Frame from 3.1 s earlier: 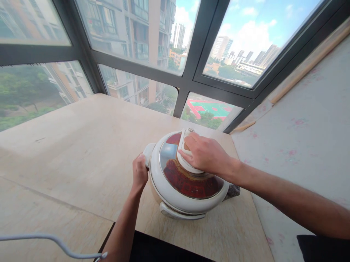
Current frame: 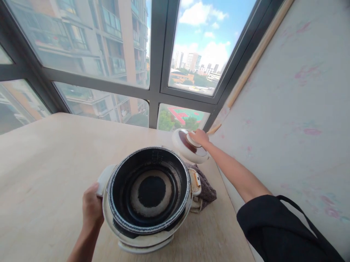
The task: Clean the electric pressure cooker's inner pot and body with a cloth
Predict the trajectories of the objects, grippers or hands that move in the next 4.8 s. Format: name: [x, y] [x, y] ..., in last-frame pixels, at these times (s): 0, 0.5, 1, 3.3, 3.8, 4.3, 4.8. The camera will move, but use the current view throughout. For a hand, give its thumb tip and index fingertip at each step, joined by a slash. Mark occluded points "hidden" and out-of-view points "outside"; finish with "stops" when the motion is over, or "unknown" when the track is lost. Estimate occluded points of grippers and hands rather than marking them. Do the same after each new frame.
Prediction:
white and maroon cooker lid: [190, 145] [176, 146] [174, 145] [176, 140] stops
black inner pot: [149, 189] [149, 189] [149, 189] [149, 189] [149, 189] [132, 166] [131, 168]
right hand: [189, 132]/[194, 134] [173, 137]/[180, 136] [171, 140]/[177, 137] [164, 160]/[166, 160] [156, 158]/[168, 160] [159, 160]/[164, 162] [156, 161]/[163, 162]

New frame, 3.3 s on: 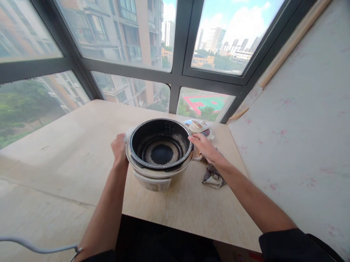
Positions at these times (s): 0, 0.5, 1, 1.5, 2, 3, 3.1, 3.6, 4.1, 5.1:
black inner pot: [161, 144] [161, 144] [160, 140] [160, 141] [160, 138] [282, 199] [276, 213] [225, 206] [213, 201] [205, 202]
gray-purple cloth: [214, 176] [214, 176] [214, 176] [214, 176] [214, 176] [214, 176] [214, 176] [214, 176] [214, 176] [212, 158]
left hand: [124, 134]/[126, 138] [122, 135]/[124, 141] [122, 156]/[122, 161] [135, 149]/[133, 146] [131, 146]/[132, 139] [246, 230]/[225, 194] [237, 233]/[220, 207] [201, 212]/[191, 205] [192, 207]/[181, 201] [185, 207]/[174, 181]
right hand: [188, 137]/[189, 138] [181, 135]/[192, 138] [184, 136]/[189, 138] [182, 137]/[188, 138] [184, 134]/[190, 135] [317, 187]/[321, 198] [307, 201]/[309, 211] [251, 204]/[257, 210] [238, 200]/[241, 206] [215, 161]/[216, 150]

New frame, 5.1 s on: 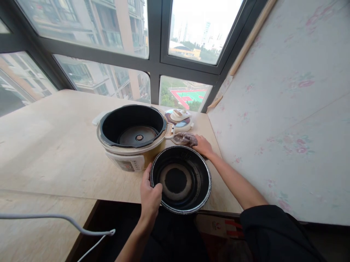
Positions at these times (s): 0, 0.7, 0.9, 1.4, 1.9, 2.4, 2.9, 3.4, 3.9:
black inner pot: [180, 179] [174, 175] [183, 178] [184, 171] [184, 173] [185, 173] [183, 172] [185, 173] [184, 169]
gray-purple cloth: [186, 140] [201, 171] [183, 166] [157, 182] [173, 169] [159, 161] [152, 161] [168, 151] [151, 168]
left hand: [160, 183]/[151, 164] [162, 169]/[159, 157] [161, 165]/[163, 158] [158, 165]/[163, 158] [160, 166]/[161, 155] [159, 166]/[160, 156] [158, 165]/[159, 157] stops
right hand: [193, 145]/[195, 136] [216, 162]/[208, 150] [191, 158]/[189, 153] [170, 189]/[167, 184] [209, 171]/[193, 174] [170, 165]/[165, 159] [202, 191]/[190, 193] [186, 150]/[182, 143] [181, 191]/[171, 187]

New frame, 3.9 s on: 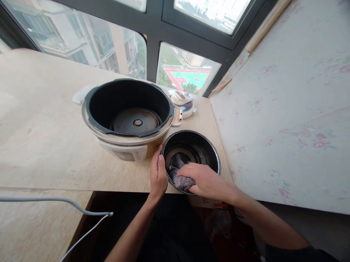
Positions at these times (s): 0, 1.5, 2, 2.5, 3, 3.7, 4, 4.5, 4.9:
gray-purple cloth: [182, 175] [177, 153] [193, 166] [174, 158] [185, 155] [195, 161] [180, 151] [194, 161] [178, 153]
right hand: [188, 182]/[177, 178] [178, 152]/[175, 147] [195, 168]/[186, 164] [174, 160]/[169, 156] [190, 151]/[187, 145] [193, 168]/[185, 162] [178, 151]/[176, 147] [198, 178]/[185, 177] [179, 152]/[175, 148]

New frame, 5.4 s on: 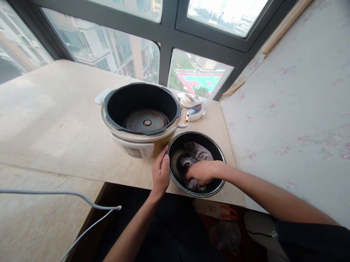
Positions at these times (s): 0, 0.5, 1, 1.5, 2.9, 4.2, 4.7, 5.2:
black inner pot: [197, 164] [195, 167] [196, 164] [196, 162] [207, 169] [200, 160] [195, 159] [200, 171]
gray-purple cloth: [197, 162] [213, 136] [230, 129] [276, 158] [229, 175] [222, 179] [224, 175] [221, 165]
left hand: [166, 156]/[168, 147] [166, 156]/[167, 147] [209, 198]/[208, 179] [203, 190]/[199, 194] [212, 183]/[204, 181] [178, 175]/[186, 176] [211, 189]/[206, 187] [210, 209]/[203, 201]
right hand: [200, 180]/[189, 181] [230, 134]/[224, 127] [250, 124]/[251, 121] [307, 164]/[314, 159] [233, 143]/[226, 145] [232, 166]/[225, 160] [229, 171]/[223, 165] [218, 142]/[212, 144]

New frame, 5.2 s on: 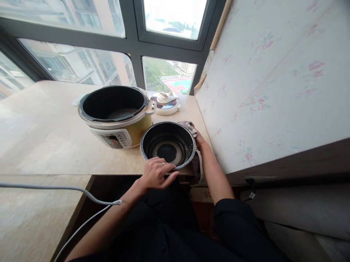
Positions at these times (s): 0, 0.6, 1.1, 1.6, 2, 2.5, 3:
gray-purple cloth: [194, 144] [187, 164] [192, 150] [194, 147] [195, 156] [192, 164] [178, 124]
left hand: [177, 171]/[174, 169] [166, 152]/[164, 151] [188, 168]/[179, 163] [165, 167]/[157, 170] [157, 155]/[150, 161] [183, 169]/[180, 164] [173, 172]/[178, 170]
right hand: [188, 125]/[185, 128] [199, 144]/[197, 142] [195, 143]/[192, 141] [183, 125]/[181, 128] [190, 137]/[191, 137] [196, 143]/[196, 143] [176, 123]/[175, 127]

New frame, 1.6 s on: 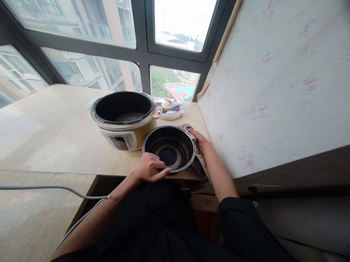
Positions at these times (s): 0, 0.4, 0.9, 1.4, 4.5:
black inner pot: [169, 149] [172, 150] [171, 149] [172, 152] [196, 127]
gray-purple cloth: [197, 151] [198, 161] [194, 169] [181, 129] [227, 163]
left hand: [169, 169]/[161, 173] [161, 157]/[154, 163] [186, 172]/[183, 168] [176, 175]/[181, 173] [201, 140]/[200, 141]
right hand: [186, 130]/[184, 133] [193, 142]/[194, 141] [199, 147]/[198, 148] [179, 128]/[178, 131] [224, 167]/[218, 161]

